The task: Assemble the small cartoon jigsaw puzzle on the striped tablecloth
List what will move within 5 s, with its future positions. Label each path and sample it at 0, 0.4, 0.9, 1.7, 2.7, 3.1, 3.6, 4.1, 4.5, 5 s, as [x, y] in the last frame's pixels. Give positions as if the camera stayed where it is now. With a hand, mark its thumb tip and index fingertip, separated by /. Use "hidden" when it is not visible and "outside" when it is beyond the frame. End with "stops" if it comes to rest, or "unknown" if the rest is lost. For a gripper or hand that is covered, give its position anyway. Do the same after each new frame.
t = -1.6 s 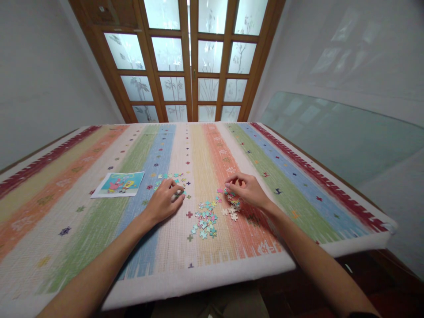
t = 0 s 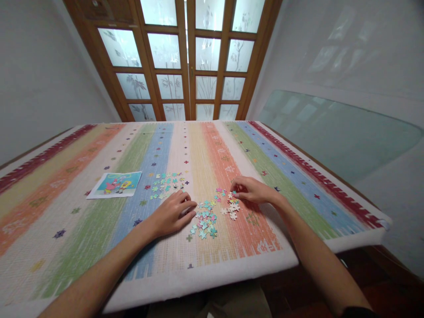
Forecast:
turquoise puzzle piece: hidden hidden hidden hidden hidden hidden hidden [230, 210] [230, 206] [222, 202]
right hand: [233, 196]/[234, 195] [238, 189]/[235, 192] [230, 196]/[231, 195] [235, 200]/[228, 201] [234, 215]/[230, 206] [233, 216]/[231, 209] [223, 200]/[232, 205] [230, 219]/[227, 213] [234, 208]/[231, 212] [224, 201]/[220, 205]

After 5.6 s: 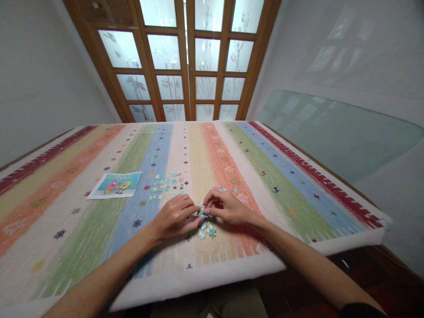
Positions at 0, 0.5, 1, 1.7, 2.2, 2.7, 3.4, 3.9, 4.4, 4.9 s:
turquoise puzzle piece: [201, 211] [155, 203] [152, 204] hidden hidden hidden hidden [151, 204] stops
light blue puzzle piece: hidden hidden [206, 207] [163, 202] [162, 202] [160, 206] stops
left hand: [201, 216]/[201, 215] [157, 206]/[150, 205] [153, 206]/[148, 206] [146, 193]/[147, 198] [146, 191]/[147, 194] [154, 204]/[137, 205] [167, 195]/[151, 202] [199, 229]/[206, 213] [199, 223]/[206, 207] [199, 221]/[208, 215]
right hand: [203, 214]/[205, 210] [208, 208]/[207, 210] [208, 208]/[207, 209] [163, 204]/[161, 204] [162, 200]/[162, 200] [219, 173]/[219, 176] [226, 196]/[222, 193] [229, 204]/[225, 204] [225, 194]/[214, 192] [223, 199]/[217, 201]

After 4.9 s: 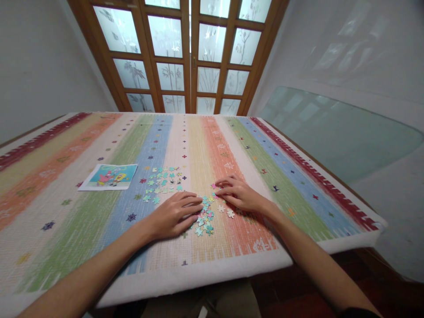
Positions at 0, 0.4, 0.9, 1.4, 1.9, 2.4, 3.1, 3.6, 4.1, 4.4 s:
left hand: [196, 218]/[206, 211] [198, 221]/[206, 219] [200, 219]/[210, 215] [198, 215]/[203, 212] [194, 209]/[195, 214] [202, 229]/[212, 217] [196, 223]/[203, 220] [199, 216]/[199, 215] [197, 222]/[202, 218] [199, 227]/[203, 216]
right hand: [221, 196]/[215, 198] [220, 200]/[214, 203] [216, 211]/[215, 214] [226, 232]/[224, 235] [241, 236]/[252, 229] [214, 219]/[211, 221] [216, 218]/[212, 220] [215, 223]/[210, 227] [222, 226]/[216, 227] [222, 226]/[216, 227]

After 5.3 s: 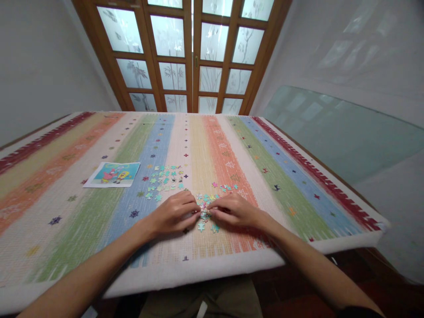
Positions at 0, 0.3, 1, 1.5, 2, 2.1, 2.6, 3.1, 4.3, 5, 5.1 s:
pale teal puzzle piece: [202, 210] [170, 195] [167, 198] [166, 197] [164, 197] [164, 197] [164, 197] [164, 197] [164, 197] hidden hidden
pale teal puzzle piece: hidden hidden hidden hidden hidden hidden hidden hidden [206, 211] [178, 185] [173, 186]
left hand: [198, 212]/[200, 216] [167, 193]/[164, 199] [166, 201]/[163, 203] [166, 201]/[168, 199] [159, 201]/[161, 199] [157, 201]/[160, 199] [173, 202]/[175, 202] [195, 222]/[195, 221] [204, 218]/[206, 216] [175, 188]/[177, 189] [171, 188]/[172, 190]
right hand: [213, 212]/[208, 215] [216, 205]/[213, 208] [219, 204]/[218, 207] [220, 204]/[218, 207] [221, 201]/[220, 205] [222, 199]/[221, 203] [226, 197]/[225, 201] [227, 201]/[222, 204] [225, 205]/[221, 207] stops

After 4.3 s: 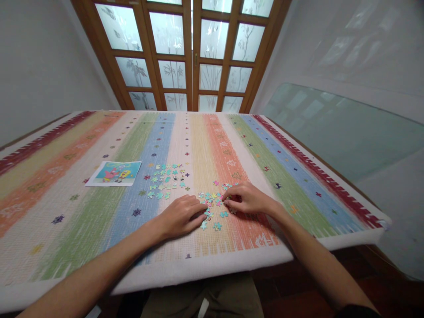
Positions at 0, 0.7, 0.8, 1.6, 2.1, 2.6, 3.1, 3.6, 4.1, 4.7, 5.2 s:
pale teal puzzle piece: [207, 209] [179, 183] [174, 184] hidden hidden hidden hidden hidden hidden hidden hidden
left hand: [206, 216]/[208, 214] [176, 186]/[178, 187] [172, 187]/[174, 189] [184, 204]/[185, 206] [197, 209]/[195, 210] [197, 212]/[197, 212] [201, 216]/[202, 215] stops
right hand: [226, 203]/[223, 205] [227, 202]/[224, 206] [227, 202]/[225, 206] [228, 202]/[224, 206] [227, 204]/[224, 205] [231, 204]/[227, 206] [233, 201]/[230, 202] [229, 203]/[227, 207] [234, 210]/[232, 207] [237, 209]/[239, 210] [234, 217]/[232, 211]

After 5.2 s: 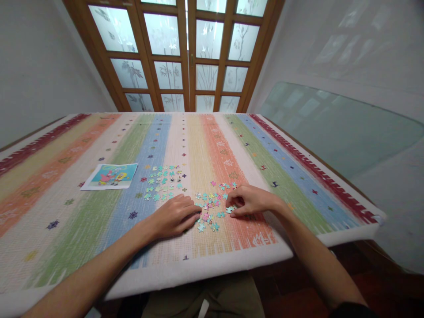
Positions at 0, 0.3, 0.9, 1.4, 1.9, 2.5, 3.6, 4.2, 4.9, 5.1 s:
white-backed turquoise puzzle piece: [230, 209] [216, 211] [193, 201] [178, 196] hidden hidden [178, 195] stops
pink puzzle piece: hidden hidden [217, 199] [233, 187] stops
pale green puzzle piece: hidden hidden hidden hidden hidden [232, 208] [156, 206] [142, 208] stops
left hand: [199, 216]/[202, 216] [202, 217]/[206, 211] [190, 204]/[191, 207] [175, 198]/[172, 204] [186, 203]/[187, 207] [195, 212]/[196, 215] [161, 207]/[150, 214] [141, 207]/[127, 209] [197, 226]/[183, 225] [198, 223]/[186, 225]
right hand: [232, 216]/[230, 211] [218, 218]/[217, 212] [212, 206]/[213, 205] [229, 189]/[234, 194] [240, 211]/[236, 205] [233, 213]/[235, 210] [222, 197]/[226, 200] [237, 196]/[242, 197] [236, 206]/[240, 205] [237, 202]/[243, 208]

